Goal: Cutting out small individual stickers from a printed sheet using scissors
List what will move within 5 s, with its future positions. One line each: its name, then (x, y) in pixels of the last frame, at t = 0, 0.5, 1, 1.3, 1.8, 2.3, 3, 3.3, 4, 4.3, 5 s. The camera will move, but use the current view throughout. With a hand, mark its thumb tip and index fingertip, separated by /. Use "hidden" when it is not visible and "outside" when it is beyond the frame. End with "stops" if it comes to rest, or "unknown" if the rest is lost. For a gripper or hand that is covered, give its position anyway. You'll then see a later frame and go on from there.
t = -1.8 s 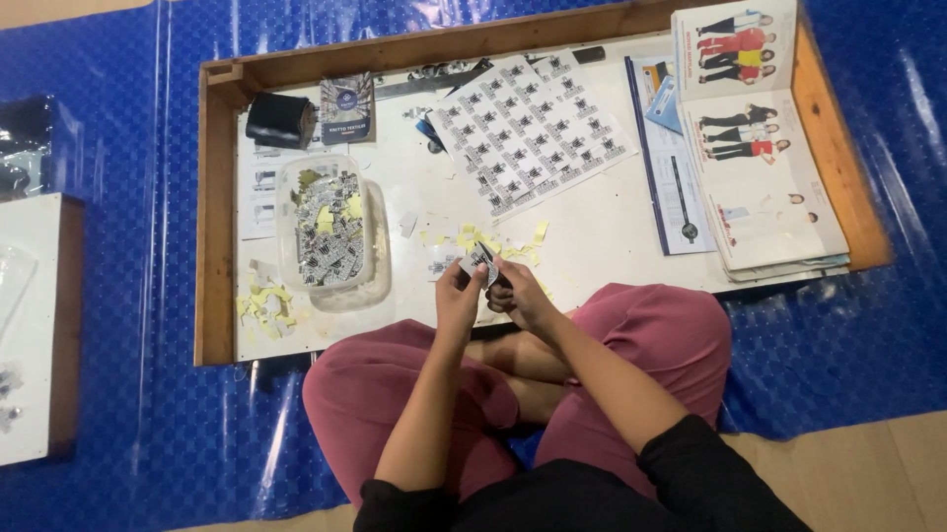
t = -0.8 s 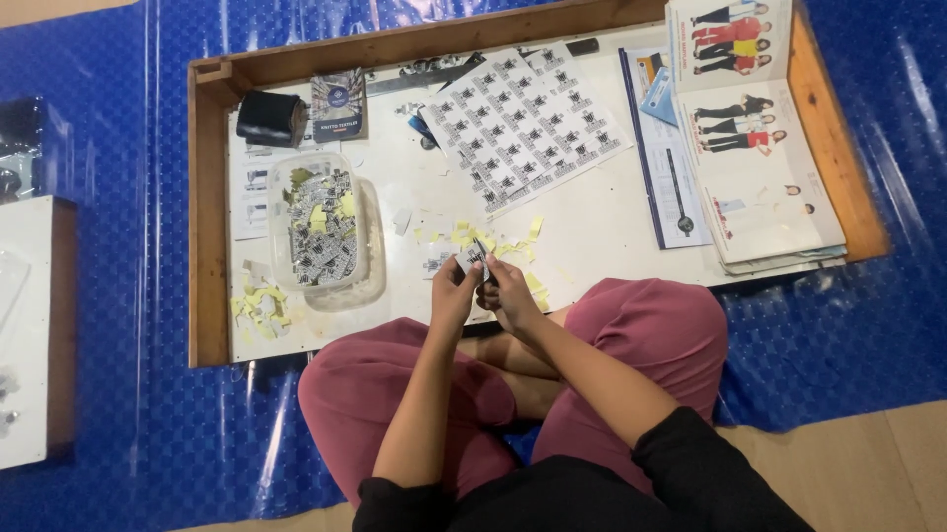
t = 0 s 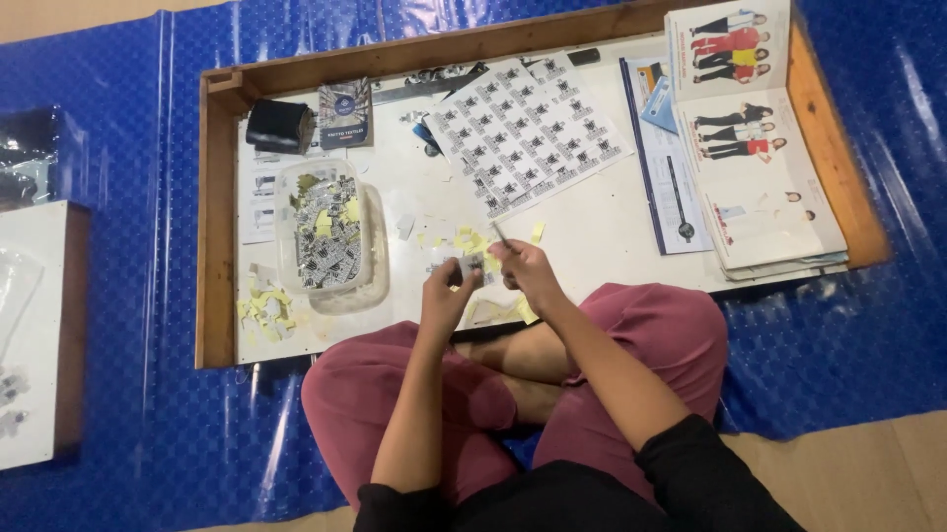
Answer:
small black thread-snip scissors: (506, 242) (510, 240) (515, 242) (516, 239) (495, 252) (480, 264) (481, 264) (481, 263) (483, 264) stops
small black-and-white printed sticker: (469, 269) (482, 258) (486, 256) (485, 248) (453, 265) (458, 257) (460, 259) (463, 259) (468, 267) (481, 270) (490, 270)
left hand: (478, 273)/(470, 276) (495, 273)/(481, 259) (495, 273)/(485, 258) (488, 271)/(479, 255) (466, 259)/(467, 274) (471, 260)/(469, 271) (473, 260)/(472, 269) (476, 263)/(474, 271) (471, 262)/(472, 267) (475, 266)/(472, 273) (486, 271)/(473, 281)
right hand: (494, 247)/(494, 255) (495, 249)/(497, 255) (498, 250)/(509, 259) (499, 248)/(507, 256) (499, 247)/(492, 274) (486, 259)/(487, 288) (489, 256)/(495, 282) (488, 255)/(495, 281) (487, 258)/(497, 283) (490, 255)/(498, 279) (498, 254)/(486, 276)

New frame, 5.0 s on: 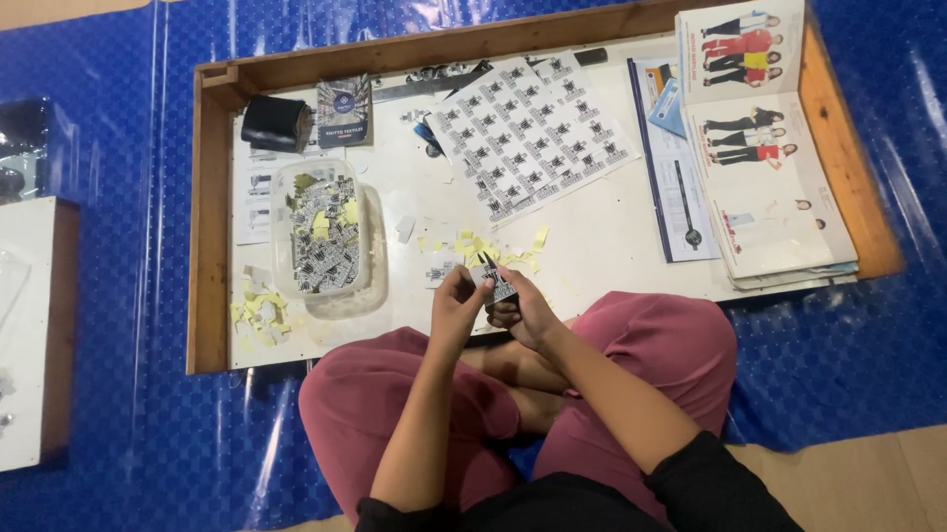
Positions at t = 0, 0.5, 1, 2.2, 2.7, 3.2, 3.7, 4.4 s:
small black-and-white printed sticker: (494, 282) (495, 285) (491, 285) (482, 288) (476, 283) stops

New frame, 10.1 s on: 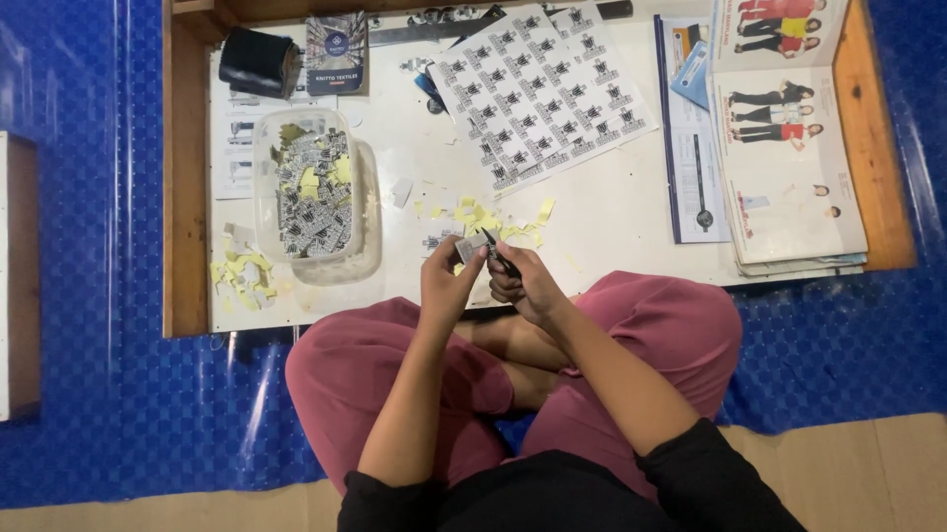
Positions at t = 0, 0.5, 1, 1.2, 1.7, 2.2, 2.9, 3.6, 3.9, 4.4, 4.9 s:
left hand: (487, 251)/(477, 250) (485, 255)/(479, 257) (487, 257)/(481, 258) (487, 256)/(481, 257) (486, 260)/(478, 263) (486, 246)/(485, 250) (479, 247)/(467, 270) (480, 251)/(468, 270) (480, 250)/(468, 269) (484, 248)/(479, 251) (484, 251)/(480, 255)

